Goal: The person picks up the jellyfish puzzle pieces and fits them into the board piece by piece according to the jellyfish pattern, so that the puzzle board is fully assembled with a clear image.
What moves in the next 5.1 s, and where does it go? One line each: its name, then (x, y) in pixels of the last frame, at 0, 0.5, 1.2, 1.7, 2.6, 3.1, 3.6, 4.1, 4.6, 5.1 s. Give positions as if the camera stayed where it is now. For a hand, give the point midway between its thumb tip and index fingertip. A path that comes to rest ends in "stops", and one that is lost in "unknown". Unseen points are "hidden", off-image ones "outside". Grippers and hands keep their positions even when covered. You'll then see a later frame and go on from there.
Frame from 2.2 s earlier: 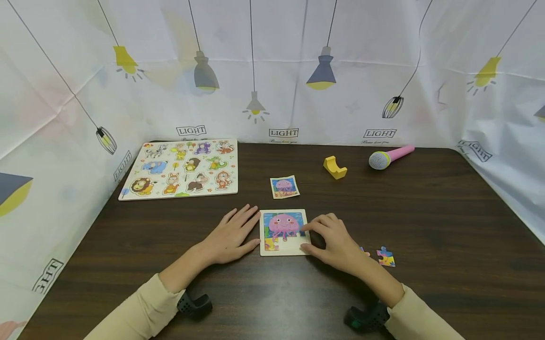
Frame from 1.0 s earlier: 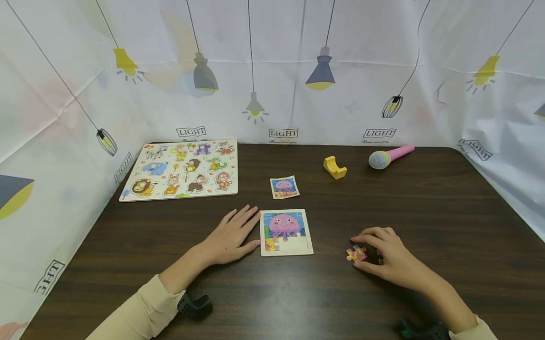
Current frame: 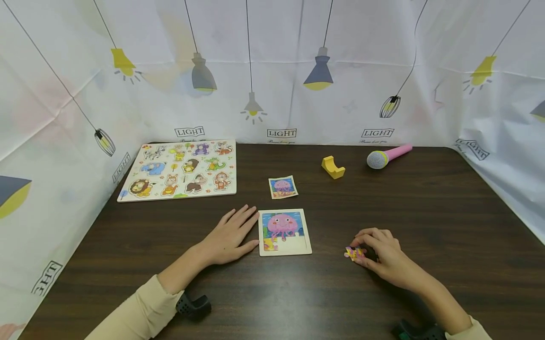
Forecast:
pink and yellow jigsaw piece: (355, 253) (354, 254) (353, 251) (325, 245) (283, 241) stops
right hand: (361, 252) (360, 254) (356, 247) (330, 238) (294, 235) (287, 237) (286, 240) (286, 242) (293, 247) (318, 244)

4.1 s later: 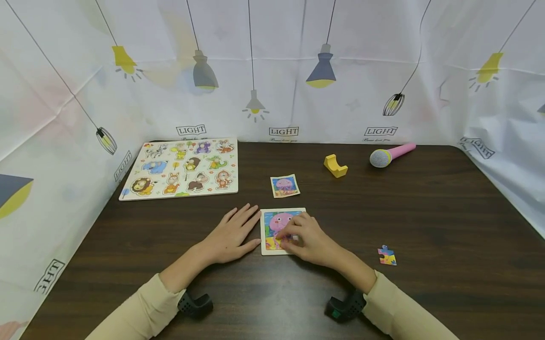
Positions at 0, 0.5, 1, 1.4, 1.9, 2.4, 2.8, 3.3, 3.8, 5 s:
blue, yellow and pink corner jigsaw piece: (387, 255) (387, 255) (387, 255) (387, 255) (387, 255) (389, 255) (389, 255) (389, 254) (380, 250) (325, 234)
right hand: (288, 241) (295, 247) (321, 243) (345, 241) (380, 246) (387, 254) (388, 255) (387, 253) (379, 248) (327, 234)

